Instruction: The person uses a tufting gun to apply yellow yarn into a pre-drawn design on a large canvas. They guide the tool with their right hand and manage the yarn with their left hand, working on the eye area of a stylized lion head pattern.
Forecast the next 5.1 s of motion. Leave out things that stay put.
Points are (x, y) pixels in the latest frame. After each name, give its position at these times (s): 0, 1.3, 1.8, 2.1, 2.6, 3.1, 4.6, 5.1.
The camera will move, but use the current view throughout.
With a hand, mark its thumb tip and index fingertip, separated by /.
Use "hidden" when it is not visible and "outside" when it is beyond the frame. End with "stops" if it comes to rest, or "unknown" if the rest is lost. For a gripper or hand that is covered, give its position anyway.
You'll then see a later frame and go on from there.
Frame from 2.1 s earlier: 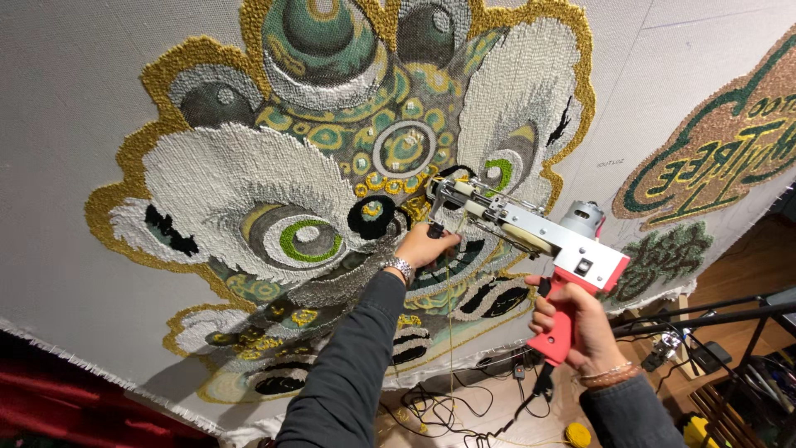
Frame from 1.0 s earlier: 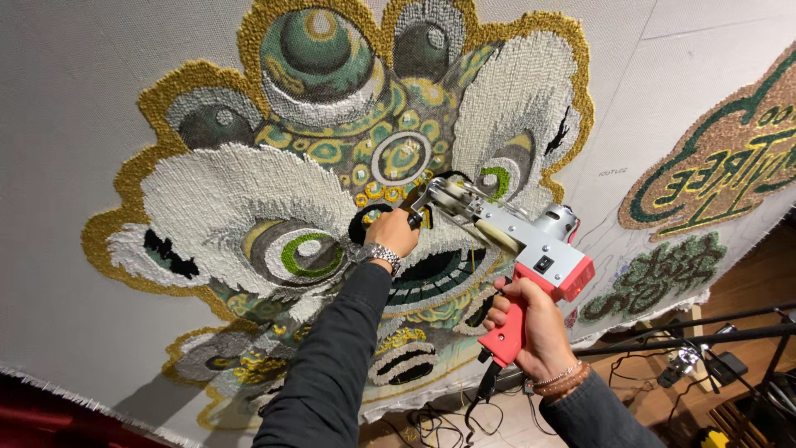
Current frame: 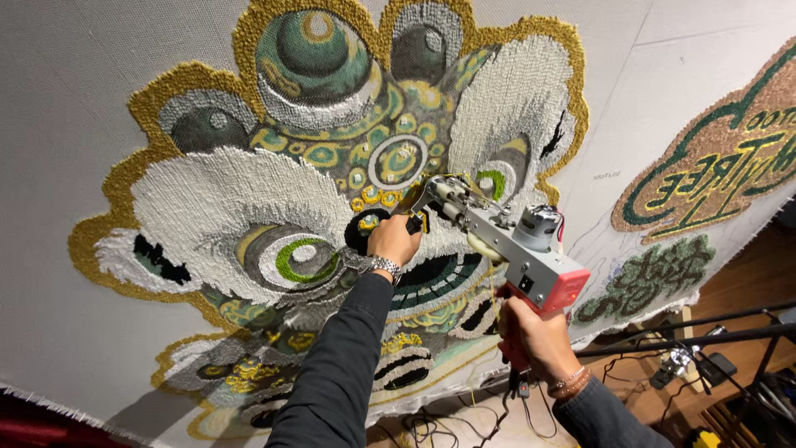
tufting gun with red handle: (512, 253) (498, 256) (505, 256) (557, 255) (592, 265) (465, 281) (415, 316) (416, 311)
left hand: (421, 234)/(412, 229) (424, 224)/(414, 225) (439, 225)/(421, 228) (476, 244)/(484, 238) (493, 262)/(497, 262) (394, 299)/(398, 309) (362, 340)/(367, 345) (360, 337)/(363, 340)
right hand: (512, 302)/(506, 301) (526, 307)/(528, 278) (539, 308)/(542, 275) (589, 315)/(591, 285) (622, 321)/(601, 302) (489, 234)/(480, 236) (428, 232)/(425, 220) (442, 245)/(434, 243)

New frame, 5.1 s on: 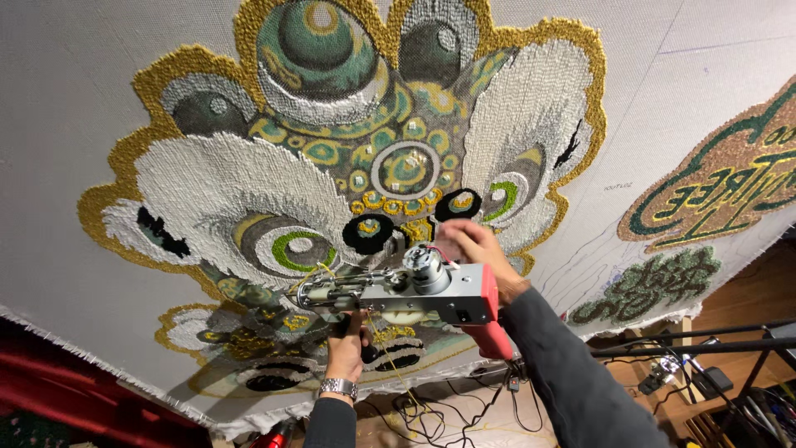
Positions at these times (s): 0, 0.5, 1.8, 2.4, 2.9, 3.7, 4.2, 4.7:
tufting gun with red handle: (417, 295) (490, 283) (586, 285) (582, 290) (584, 287) (578, 277) (575, 274) (582, 275)
left hand: (359, 315)/(362, 318) (410, 310)/(414, 294) (433, 186)/(427, 154) (431, 162)/(428, 156) (422, 181)/(430, 149) (432, 219)/(431, 182) (473, 281)/(469, 286) (484, 293)/(475, 294)
right hand: (446, 232)/(439, 229) (530, 320)/(524, 321) (597, 328)/(592, 335) (594, 335)/(585, 338) (598, 330)/(585, 334) (601, 323)/(575, 328) (609, 315)/(576, 326) (619, 315)/(589, 326)

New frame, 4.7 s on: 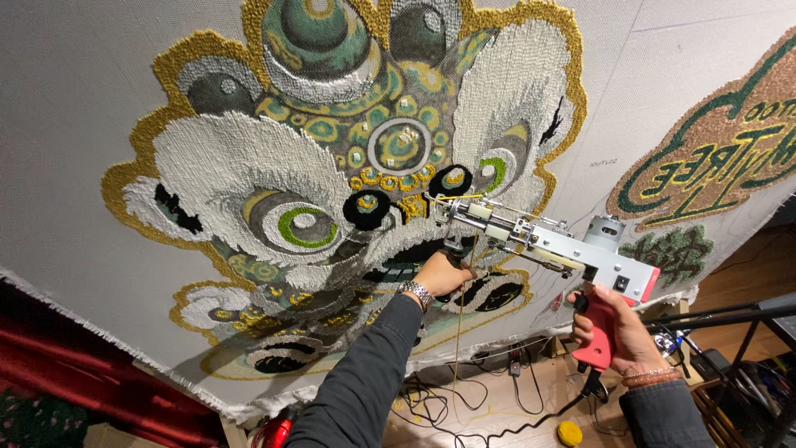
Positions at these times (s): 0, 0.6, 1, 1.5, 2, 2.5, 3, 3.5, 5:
tufting gun with red handle: (566, 253) (563, 230) (567, 236) (549, 235) (543, 236) (514, 229) (489, 226) stops
left hand: (475, 275)/(466, 276) (475, 237)/(473, 238) (476, 238)/(467, 247) (462, 234)/(452, 243) (456, 228)/(444, 237) (428, 211)/(411, 213) (389, 180)/(388, 183) stops
right hand: (600, 288)/(573, 300) (590, 270)/(571, 278) (588, 276)/(567, 288) (573, 275)/(545, 286) (567, 274)/(536, 286) (520, 249)/(492, 260) (485, 259)/(473, 252) (479, 264)/(471, 258) (483, 264)/(476, 261)

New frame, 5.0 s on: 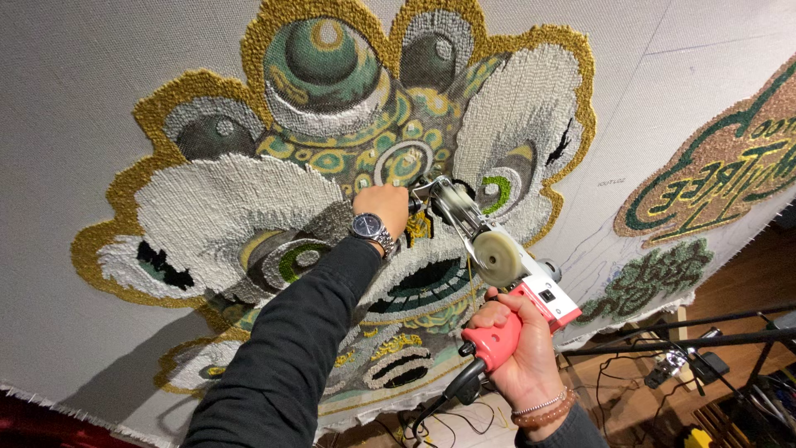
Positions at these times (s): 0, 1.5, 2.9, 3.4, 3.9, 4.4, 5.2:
tufting gun with red handle: (502, 255) (518, 252) (519, 256) (522, 252) (521, 248) (527, 248) (533, 243)
left hand: (393, 204)/(392, 208) (397, 208)/(396, 210) (408, 211)/(401, 205) (415, 211)/(407, 199) (425, 221)/(416, 203) (424, 221)/(418, 200) (432, 220)/(425, 200)
right hand: (504, 294)/(496, 292) (498, 307)/(488, 294) (498, 309)/(493, 301) (510, 308)/(512, 306) (539, 309)/(540, 292) (556, 306)/(562, 261) (589, 280)/(575, 236)

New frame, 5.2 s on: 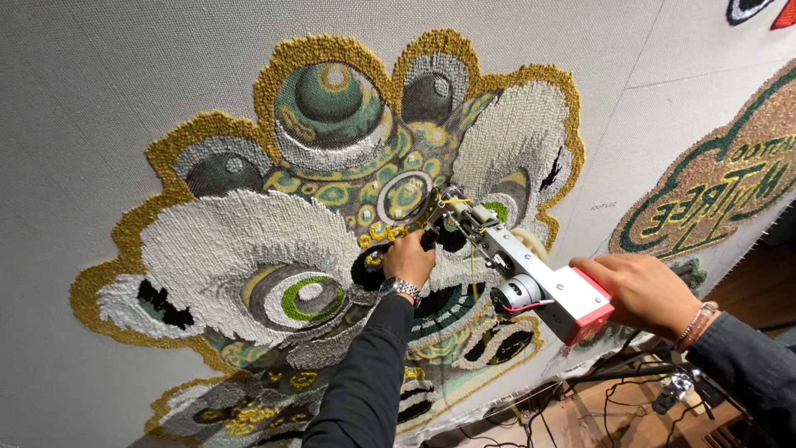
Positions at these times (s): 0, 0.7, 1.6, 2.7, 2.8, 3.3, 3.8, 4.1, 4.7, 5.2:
tufting gun with red handle: (529, 269) (530, 269) (532, 271) (593, 283) (587, 284) (578, 282) (567, 277) (563, 274) (554, 265) (535, 255)
left hand: (430, 250)/(421, 231) (435, 247)/(422, 237) (436, 251)/(422, 241) (490, 289)/(498, 290) (483, 292)/(484, 298) (472, 299)/(467, 306) (463, 288)/(460, 297) (460, 279)/(459, 286) (446, 277)/(439, 286) (433, 267)/(426, 279)
right hand: (586, 303)/(569, 260) (597, 280)/(578, 255) (602, 277)/(569, 245) (624, 342)/(612, 345) (614, 345)/(603, 347) (603, 344)/(594, 342) (590, 338)/(579, 336) (584, 339)/(557, 320) (563, 327)/(541, 311) (537, 313)/(521, 301)

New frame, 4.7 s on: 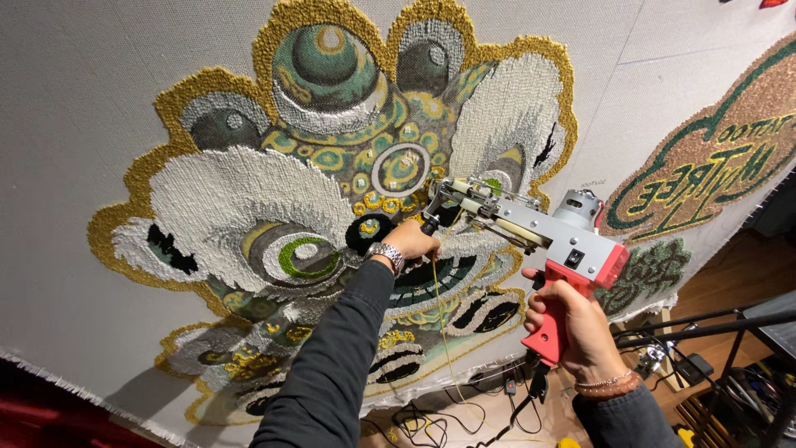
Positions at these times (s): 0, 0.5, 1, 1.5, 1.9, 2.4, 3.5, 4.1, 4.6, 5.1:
tufting gun with red handle: (542, 233) (524, 223) (517, 235) (517, 227) (519, 230) (519, 231) (516, 231) (515, 235) (520, 230) (523, 231)
left hand: (438, 244)/(431, 252) (426, 234)/(418, 245) (419, 218)/(398, 213) (417, 215)/(404, 213) (420, 218)/(405, 219) (426, 218)/(416, 222) (437, 211)/(424, 211) stops
right hand: (543, 289)/(524, 275) (519, 275)/(506, 265) (502, 276)/(492, 271) (505, 273)/(500, 273) (506, 281)/(498, 277) (505, 282)/(498, 276) (520, 289)/(524, 265) (551, 296)/(552, 253) (580, 262)/(562, 223) (581, 253)/(562, 219)

